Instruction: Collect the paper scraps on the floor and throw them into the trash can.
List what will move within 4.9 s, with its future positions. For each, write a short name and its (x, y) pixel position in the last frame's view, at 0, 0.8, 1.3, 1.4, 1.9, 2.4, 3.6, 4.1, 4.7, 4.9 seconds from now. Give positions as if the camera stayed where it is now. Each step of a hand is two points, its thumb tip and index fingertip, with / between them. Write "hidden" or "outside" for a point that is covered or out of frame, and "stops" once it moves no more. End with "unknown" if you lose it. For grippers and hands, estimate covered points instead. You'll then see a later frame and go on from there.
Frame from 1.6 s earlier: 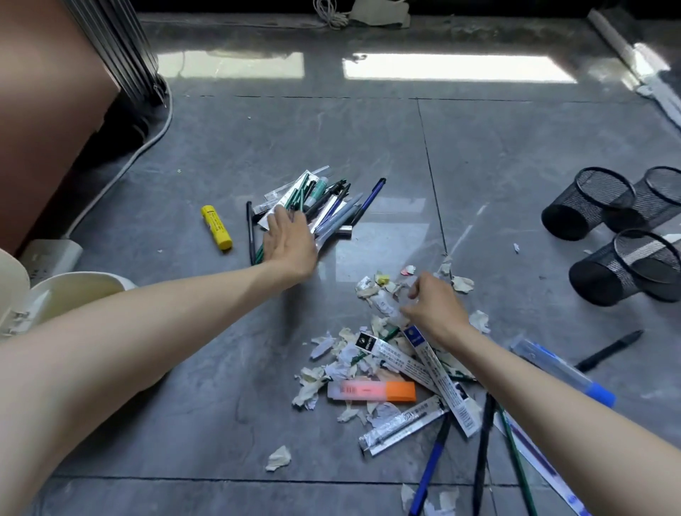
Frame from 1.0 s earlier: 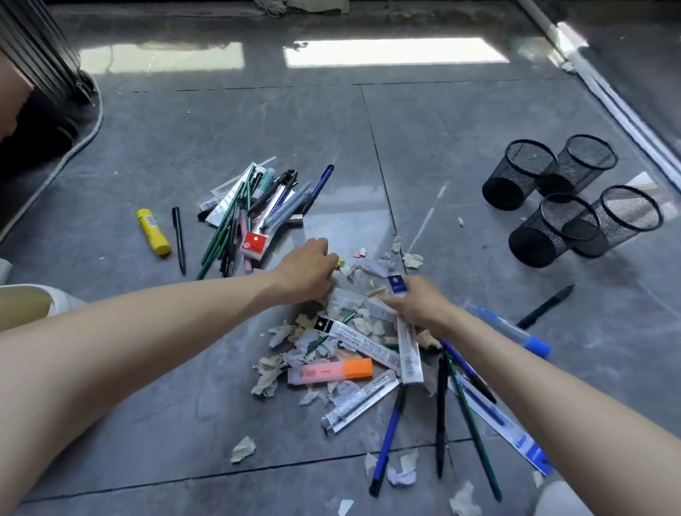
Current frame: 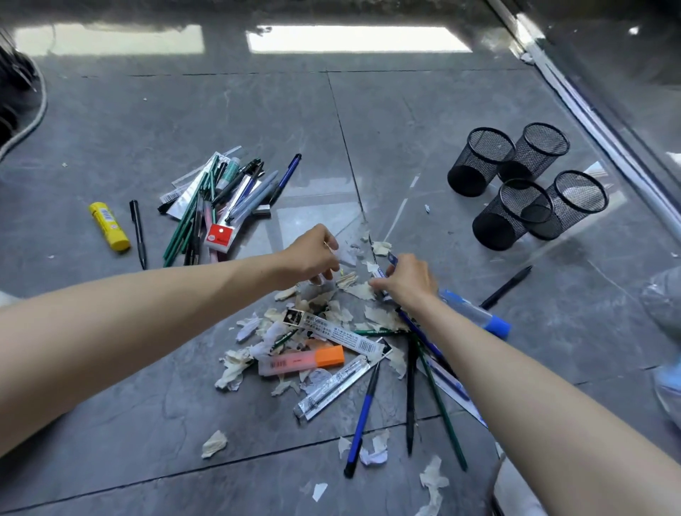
clear glue bottle with blue cap: (476, 314) (476, 314) (476, 313) (473, 301) (445, 314) (441, 312) (180, 217) (166, 236) (147, 235) (143, 239)
white refill pack with blue top: (396, 266) (479, 294) (528, 311) (525, 314) (519, 309) (522, 323) (253, 253) (164, 264) (137, 298) (137, 298)
black retractable pen: (507, 287) (507, 287) (503, 292) (511, 284) (499, 284) (492, 287) (252, 252) (177, 204) hidden hidden
left hand: (334, 262)/(335, 249) (408, 257)/(409, 265) (466, 311)/(455, 292) (457, 310)/(451, 283) (425, 298)/(433, 297) (432, 287)/(436, 283) (206, 229)/(193, 231) (134, 236)/(134, 243) (150, 245)/(138, 236) (181, 270)/(181, 251)
right hand: (371, 281)/(388, 277) (456, 261)/(456, 264) (493, 274)/(519, 286) (491, 280)/(511, 291) (488, 278)/(493, 290) (468, 305)/(490, 298) (244, 231)/(242, 230) (148, 228)/(177, 221) (196, 236)/(175, 234) (254, 242)/(244, 238)

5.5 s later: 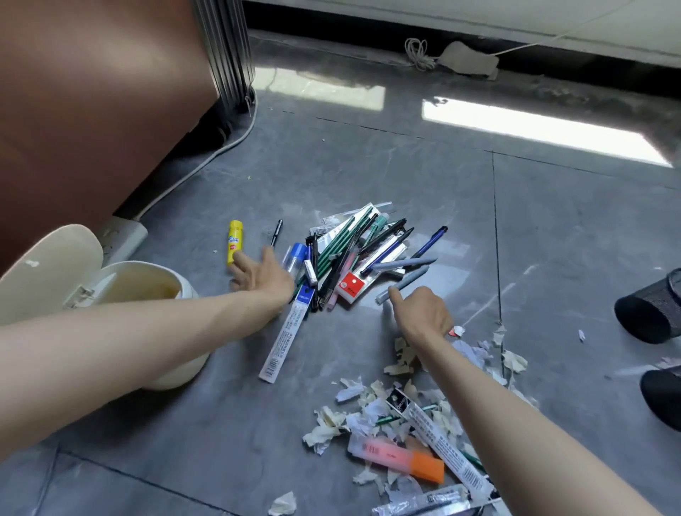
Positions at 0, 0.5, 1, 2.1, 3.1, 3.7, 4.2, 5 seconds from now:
yellow glue stick: (234, 243) (254, 229) (339, 242) (337, 267) stops
orange and pink highlighter: (397, 457) (397, 457) (397, 457) (397, 457) (397, 457) (429, 460) (457, 459) outside
green pencil: (399, 417) (399, 417) (399, 417) (414, 399) (387, 380) (409, 432) (453, 459) outside
green pencil: (471, 460) (471, 460) (471, 460) (470, 449) (478, 439) (552, 475) outside outside
white refill pack with black top: (438, 444) (438, 444) (438, 444) (468, 452) (489, 413) (537, 456) outside hidden
silver refill pack: (424, 502) (424, 502) (424, 502) (424, 502) (424, 502) (424, 502) (424, 502) (475, 498)
gray pen: (402, 284) (386, 278) (381, 283) stops
left hand: (271, 273)/(268, 255) (257, 240)/(246, 238) (338, 264)/(338, 262) (386, 393)/(384, 396) (401, 393)/(404, 396) (432, 467)/(426, 432) (457, 476)/(455, 471) outside
right hand: (394, 286)/(407, 309) (359, 287)/(376, 302) (417, 297)/(419, 288) (446, 432)/(463, 428) (482, 452)/(467, 428) (523, 515)/outside outside outside

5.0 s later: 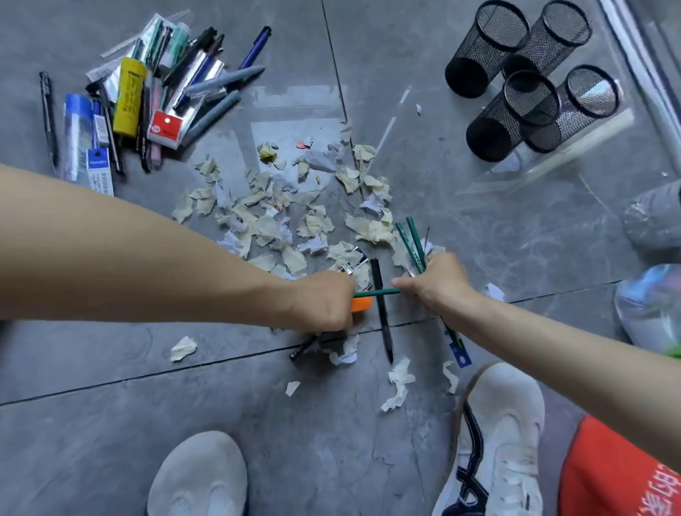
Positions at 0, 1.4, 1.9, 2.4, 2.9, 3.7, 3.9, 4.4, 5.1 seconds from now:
orange and pink highlighter: (356, 303) (292, 234) (244, 168) (137, 148) (116, 67) (169, 82) (168, 90) stops
pile of torn paper scraps: (293, 210) (293, 210) (293, 210) (293, 210) (293, 210) (293, 210) (293, 210) (293, 210) (289, 228)
blue pen with black ends: (319, 332) (277, 261) (249, 187) hidden hidden hidden hidden (157, 83) (157, 83)
slim black pen: (382, 310) (396, 260) (301, 154) (209, 134) (166, 70) hidden hidden hidden hidden
green pencil: (431, 277) (400, 249) (321, 173) (225, 145) (182, 93) (178, 84) (178, 84) (178, 84) hidden
green pencil: (346, 295) (269, 237) (226, 181) (127, 154) (110, 73) (157, 90) (148, 91) stops
green pencil: (422, 271) (394, 239) (309, 169) (227, 128) (181, 72) (165, 48) (165, 48) hidden hidden
clear refill pack with blue end: (445, 314) (408, 275) (326, 205) (240, 175) (190, 125) (185, 121) stops
white refill pack with black top: hidden (405, 222) (326, 148) (254, 114) (188, 83) (184, 85) (184, 85) (184, 85) hidden
silver refill pack: (349, 271) (315, 266) (252, 221) (152, 182) (132, 112) (135, 97) (135, 94) (137, 85) (137, 85)
left hand: (345, 316)/(337, 312) (306, 264)/(289, 262) (274, 183)/(247, 189) (175, 127)/(165, 136) (143, 64)/(140, 65) (145, 69)/(131, 50) (137, 66)/(138, 52) (197, 161)/(211, 160) (248, 180)/(252, 151)
right hand: (387, 279)/(413, 279) (364, 235)/(371, 234) (271, 134)/(277, 151) (202, 127)/(184, 124) (164, 52)/(150, 64) (181, 41)/(171, 31) (197, 51)/(180, 43) (265, 128)/(262, 131) (276, 171)/(274, 146)

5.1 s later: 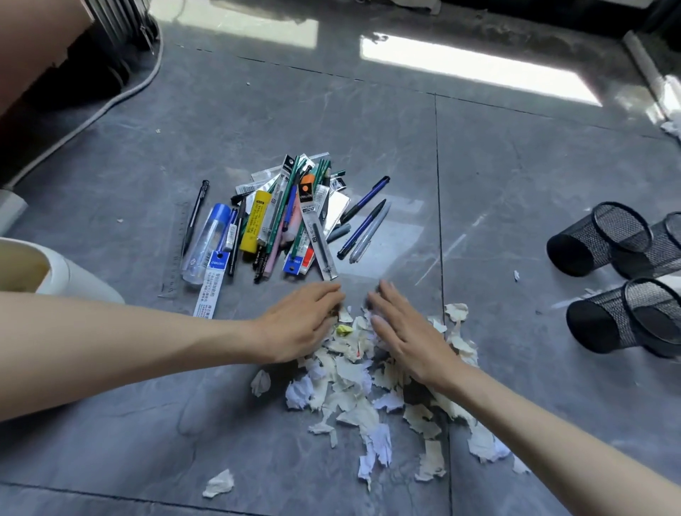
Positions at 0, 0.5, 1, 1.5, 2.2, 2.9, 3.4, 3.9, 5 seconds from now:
pile of torn paper scraps: (367, 378) (387, 384) (384, 384) (380, 372) (374, 379) (366, 375) (363, 373) (372, 375) (374, 374)
left hand: (339, 316)/(349, 285) (399, 341)/(412, 308) (437, 353)/(446, 319) (493, 426)/(487, 380) outside outside/(402, 491) outside/(364, 489) outside/(306, 433) (271, 484)/(343, 367)
right hand: (371, 318)/(370, 284) (478, 276)/(496, 262) (483, 371)/(493, 333) (527, 444)/(570, 438) outside/(480, 476) (428, 490)/(436, 398) (403, 454)/(422, 375) (340, 472)/(358, 371) (400, 366)/(430, 323)

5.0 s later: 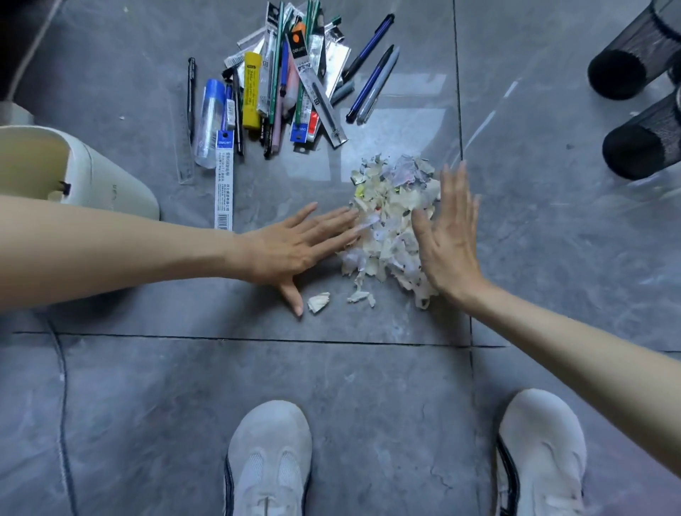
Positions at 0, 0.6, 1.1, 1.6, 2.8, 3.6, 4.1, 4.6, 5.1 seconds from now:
pile of torn paper scraps: (392, 223) (396, 224) (402, 207) (398, 203) outside outside (5, 195) (33, 188) (33, 188)
left hand: (312, 317)/(361, 217) (380, 265)/(384, 166) (399, 187)/(396, 156) (387, 171)/(400, 180) outside unknown
right hand: (415, 206)/(445, 164) (418, 219)/(433, 180) (417, 200)/(437, 187) (417, 174)/(404, 169) outside outside outside (55, 75)/(27, 74) (341, 156)/(351, 126)

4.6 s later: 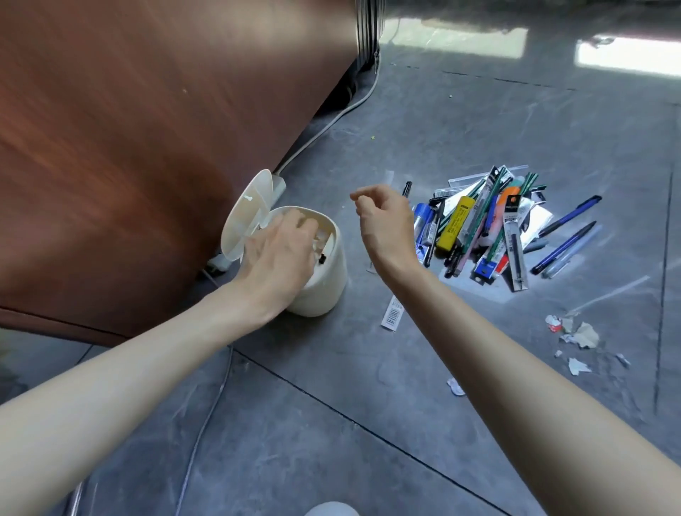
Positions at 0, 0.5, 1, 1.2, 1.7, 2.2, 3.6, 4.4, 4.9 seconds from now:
small bunch of leftover paper scraps: (576, 340) (576, 340) (552, 362) (567, 397) (580, 418) (585, 448) (546, 434) (517, 381) (372, 251)
left hand: (303, 239)/(308, 231) (463, 404)/(467, 342) (547, 366)/(537, 305) (585, 370)/(577, 313) (557, 380)/(574, 355) (575, 457)/(593, 424) (521, 414)/(542, 407) (493, 381)/(510, 382) (369, 260)/(382, 250)
right hand: (364, 197)/(347, 192) (532, 308)/(545, 283) (541, 370)/(548, 342) (615, 374)/(635, 351) (601, 421)/(605, 386) (628, 467)/(643, 403) (548, 420)/(561, 424) (528, 437)/(552, 446) (415, 301)/(427, 300)

